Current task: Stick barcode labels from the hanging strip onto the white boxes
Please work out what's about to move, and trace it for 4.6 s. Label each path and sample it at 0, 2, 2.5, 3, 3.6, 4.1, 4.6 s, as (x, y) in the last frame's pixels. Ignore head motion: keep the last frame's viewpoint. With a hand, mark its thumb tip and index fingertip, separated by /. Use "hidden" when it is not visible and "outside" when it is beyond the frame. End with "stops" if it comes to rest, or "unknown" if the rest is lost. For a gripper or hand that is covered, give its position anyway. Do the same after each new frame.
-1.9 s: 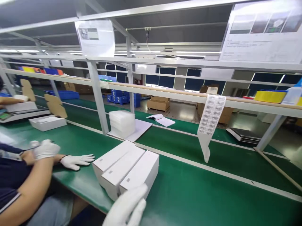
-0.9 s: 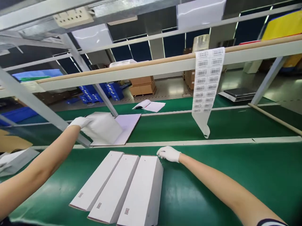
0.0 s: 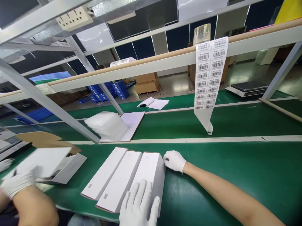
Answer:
white cardboard box: (149, 183) hidden (267, 210) stops
white cardboard box: (120, 180) hidden (244, 171) stops
strip of barcode labels: (209, 82) (209, 82) (210, 87) (232, 88) (222, 87) (218, 91) (219, 97)
barcode label: hidden hidden hidden (232, 110) (270, 135) (255, 205) (250, 205)

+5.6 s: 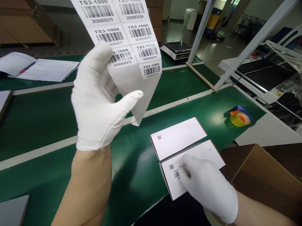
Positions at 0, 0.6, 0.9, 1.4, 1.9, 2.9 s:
strip of barcode labels: (130, 44) (105, 7) (126, 46) (130, 56) (106, 25) (106, 25)
barcode label: (151, 70) (151, 70) (151, 70) (143, 76) (175, 134) (167, 146)
left hand: (150, 103)/(116, 47) (128, 85)/(98, 33) (119, 73)/(92, 40) (117, 80)/(107, 43) (131, 126)/(118, 103) (162, 159)/(156, 135)
right hand: (187, 168)/(190, 177) (189, 189)/(199, 153) (192, 105)/(186, 83) (159, 66)/(140, 62) (181, 126)/(184, 135) (176, 139)/(175, 143)

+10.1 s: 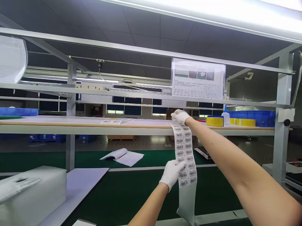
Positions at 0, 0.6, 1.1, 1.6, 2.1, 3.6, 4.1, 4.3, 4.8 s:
strip of barcode labels: (185, 164) (187, 172) (186, 166) (189, 162) (186, 155) (184, 161) (185, 158) (183, 153) (184, 153)
barcode label: hidden hidden (190, 198) (194, 199) (208, 212) outside outside outside outside
left hand: (187, 162)/(188, 162) (192, 187)/(192, 181) (199, 211)/(181, 180) (197, 203)/(195, 189) (206, 219)/(192, 185) (201, 210)/(189, 180) (201, 209)/(189, 181) (198, 205)/(188, 181) (192, 199)/(187, 185)
right hand: (170, 116)/(173, 118) (174, 118)/(177, 115) (205, 206)/(205, 187) (207, 200)/(201, 191) (214, 211)/(209, 212) outside outside outside (205, 192)/(200, 186)

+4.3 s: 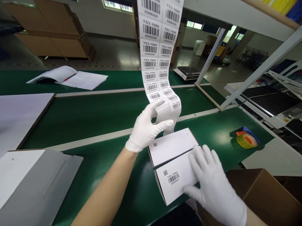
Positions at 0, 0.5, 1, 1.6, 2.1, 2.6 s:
barcode label: (176, 105) (175, 109) (174, 134) (160, 150) stops
left hand: (173, 122)/(164, 100) (166, 118)/(162, 105) (155, 128)/(135, 104) (159, 166)/(152, 143) (158, 166)/(152, 143) (155, 162)/(153, 142)
right hand: (181, 182)/(188, 156) (183, 110)/(178, 104) (182, 131)/(180, 138) (168, 146)/(167, 150) (169, 147)/(168, 150) (160, 162)/(158, 141)

